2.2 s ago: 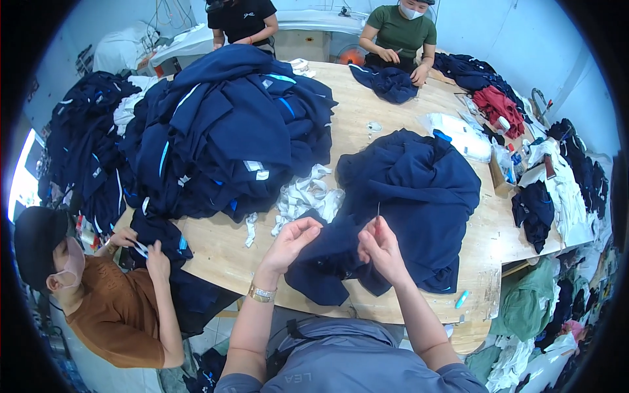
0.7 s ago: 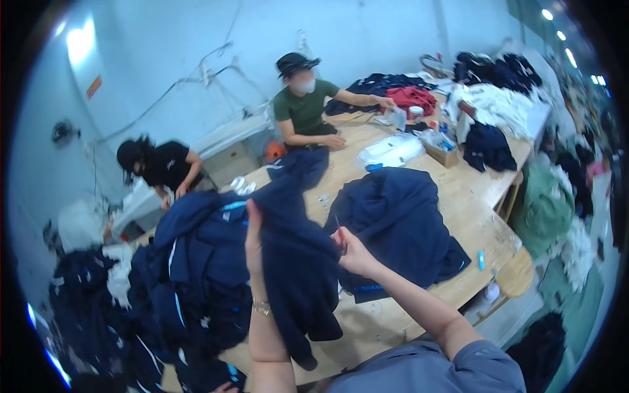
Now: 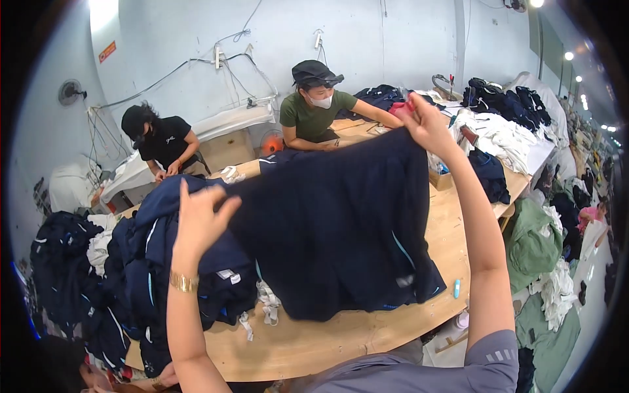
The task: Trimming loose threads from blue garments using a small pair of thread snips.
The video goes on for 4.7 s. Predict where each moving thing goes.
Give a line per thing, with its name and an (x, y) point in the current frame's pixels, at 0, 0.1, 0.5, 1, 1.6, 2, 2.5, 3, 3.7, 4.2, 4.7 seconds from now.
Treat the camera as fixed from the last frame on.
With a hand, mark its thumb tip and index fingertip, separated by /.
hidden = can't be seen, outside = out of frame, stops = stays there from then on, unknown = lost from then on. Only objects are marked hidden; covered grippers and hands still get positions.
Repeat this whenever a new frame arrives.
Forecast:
red thread snips: (410, 106) (418, 83) (461, 249) (405, 325) (386, 310) (384, 317) (412, 261) (391, 323) (412, 267) (369, 243) (368, 247)
navy shorts with light turquoise stripes: (329, 231) (327, 198) (346, 237) (348, 270) (348, 266) (349, 266) (345, 258) (344, 283) (338, 294) (317, 301) (322, 297)
left hand: (236, 199)/(222, 200) (229, 158)/(216, 154) (279, 269)/(275, 255) (323, 339)/(315, 330) (331, 322)/(330, 313) (330, 323)/(322, 317) (305, 286)/(296, 301) (306, 335)/(294, 339) (354, 351)/(350, 346) (276, 341)/(274, 337) (309, 306)/(298, 299)
right hand: (399, 111)/(408, 109) (418, 91)/(425, 86) (444, 233)/(446, 234) (401, 322)/(405, 322) (388, 312)/(389, 306) (386, 321)/(389, 311) (392, 271)/(404, 268) (378, 325)/(390, 322) (395, 264)/(407, 265) (359, 251)/(358, 250) (360, 254)/(359, 246)

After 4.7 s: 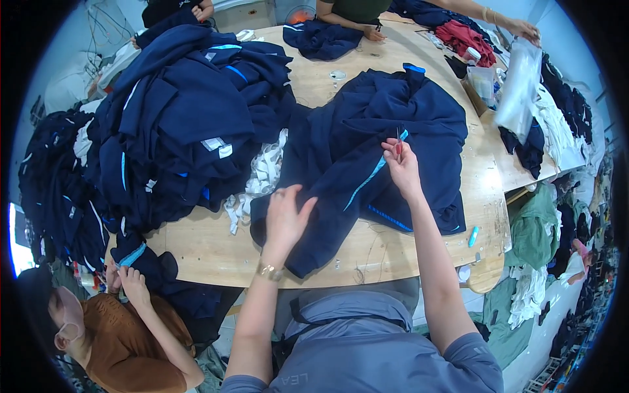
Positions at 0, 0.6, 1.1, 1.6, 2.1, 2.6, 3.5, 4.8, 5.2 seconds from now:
red thread snips: (398, 146) (363, 195) (426, 204) (335, 241) (392, 213) (428, 221) (384, 236) (397, 227) (410, 239)
navy shorts with light turquoise stripes: (329, 192) (334, 184) (320, 203) (308, 207) (313, 204) (318, 186) (305, 219) (324, 225) (323, 221)
left hand: (311, 201)/(299, 188) (323, 189)/(329, 191) (294, 182)/(299, 180) (271, 238)/(264, 254) (288, 224)/(277, 224) (363, 172)/(360, 163) (285, 211)/(279, 209) (316, 198)/(310, 204) (310, 178)/(308, 173)
right hand: (386, 152)/(387, 142) (348, 194)/(364, 201) (404, 201)/(413, 212) (321, 244)/(325, 238) (375, 207)/(382, 215) (413, 211)/(418, 227) (365, 235)/(377, 246) (367, 233)/(386, 242) (398, 235)/(406, 242)

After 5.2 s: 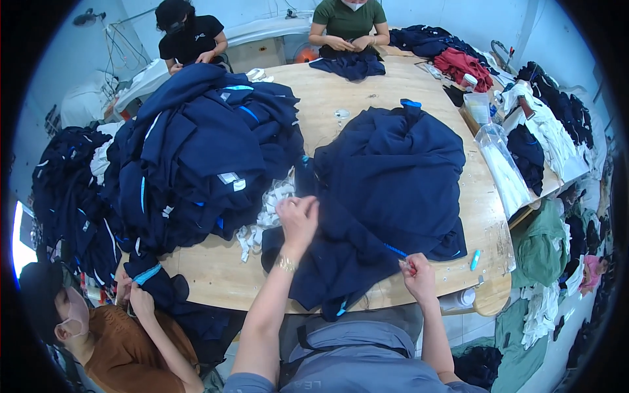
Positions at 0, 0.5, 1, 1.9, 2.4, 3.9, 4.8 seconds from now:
red thread snips: (412, 265) (371, 256) (422, 242) (433, 253) hidden (454, 248) (451, 247)
navy shorts with light turquoise stripes: (329, 251) (316, 261) (342, 266) (343, 262) (328, 261) hidden hidden
navy shorts with bright blue stripes: (395, 187) (395, 187) (395, 187) (395, 187) (395, 187) (394, 187) (383, 205)
left hand: (316, 210)/(315, 205) (323, 276)/(317, 277) (283, 238)/(275, 257) (286, 271)/(286, 271) (333, 281)/(321, 258) (371, 218)/(365, 204) (248, 239)/(246, 244)
right hand: (401, 262)/(408, 268) (348, 257)/(361, 256) (407, 237)/(412, 244) (430, 251)/(435, 254) (357, 272)/(372, 274) (430, 243)/(430, 241) (436, 242)/(441, 241)

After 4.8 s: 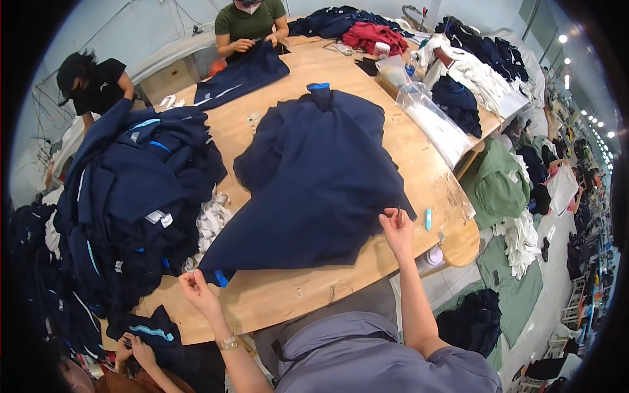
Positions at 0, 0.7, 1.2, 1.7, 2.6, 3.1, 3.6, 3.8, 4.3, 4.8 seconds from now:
red thread snips: (399, 216) (384, 231) (331, 254) (310, 251) (316, 278) (304, 244) (301, 264) (308, 286) (301, 260) (300, 251)
navy shorts with bright blue stripes: (314, 196) (307, 199) (275, 202) (284, 203) (282, 199) (281, 199) (286, 195) stops
left hand: (196, 272)/(196, 277) (347, 255)/(370, 257) (217, 268)/(230, 239) (247, 261)/(268, 250) (248, 261)/(258, 247) (262, 262)/(262, 247) (268, 260)/(258, 246) (261, 258)/(254, 245) (276, 260)/(261, 248) (273, 259)/(257, 244)
right hand: (381, 216)/(387, 213) (355, 224)/(370, 242) (296, 252)/(320, 266) (288, 245)/(309, 253) (284, 292)/(314, 285) (296, 254)/(310, 252) (286, 260)/(287, 254) (287, 293)/(286, 286) (291, 255)/(292, 250) (294, 269)/(298, 264)

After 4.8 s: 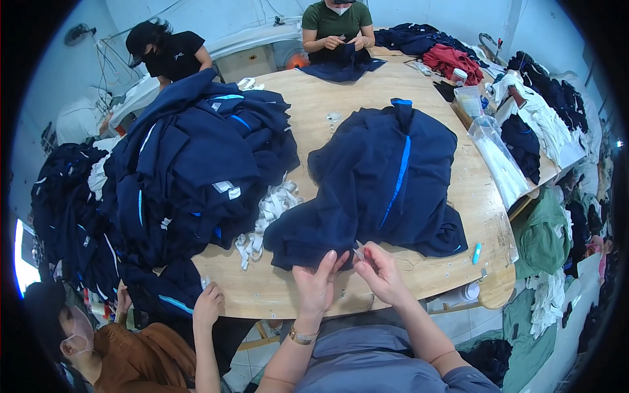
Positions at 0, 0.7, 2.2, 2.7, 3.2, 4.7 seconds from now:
red thread snips: (362, 253) (350, 256) (362, 238) (362, 236) (361, 236) (349, 233)
right hand: (352, 267)/(356, 265) (347, 264)/(359, 257) (342, 246)/(345, 251) (343, 244)/(344, 249) (342, 244)/(343, 249) (332, 240)/(334, 248)

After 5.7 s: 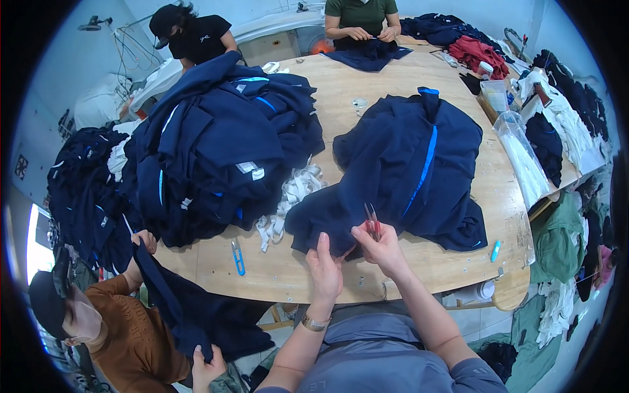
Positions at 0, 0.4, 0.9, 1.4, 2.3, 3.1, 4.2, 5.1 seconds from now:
red thread snips: (372, 222) (373, 222) (370, 226) (373, 224) (383, 219) (393, 226) (372, 240) (368, 242)
left hand: (323, 235)/(332, 224) (344, 241)/(340, 225) (338, 240)/(334, 224) (340, 243)/(336, 225) (311, 233)/(311, 222) (305, 234)/(337, 217) (318, 234)/(338, 222) (322, 237)/(343, 230)
right hand: (355, 229)/(357, 238) (357, 228)/(351, 234) (353, 233)/(347, 235) (355, 232)/(348, 234) (365, 226)/(359, 225) (368, 231)/(367, 230) (361, 254)/(372, 251) (359, 249)/(377, 245)

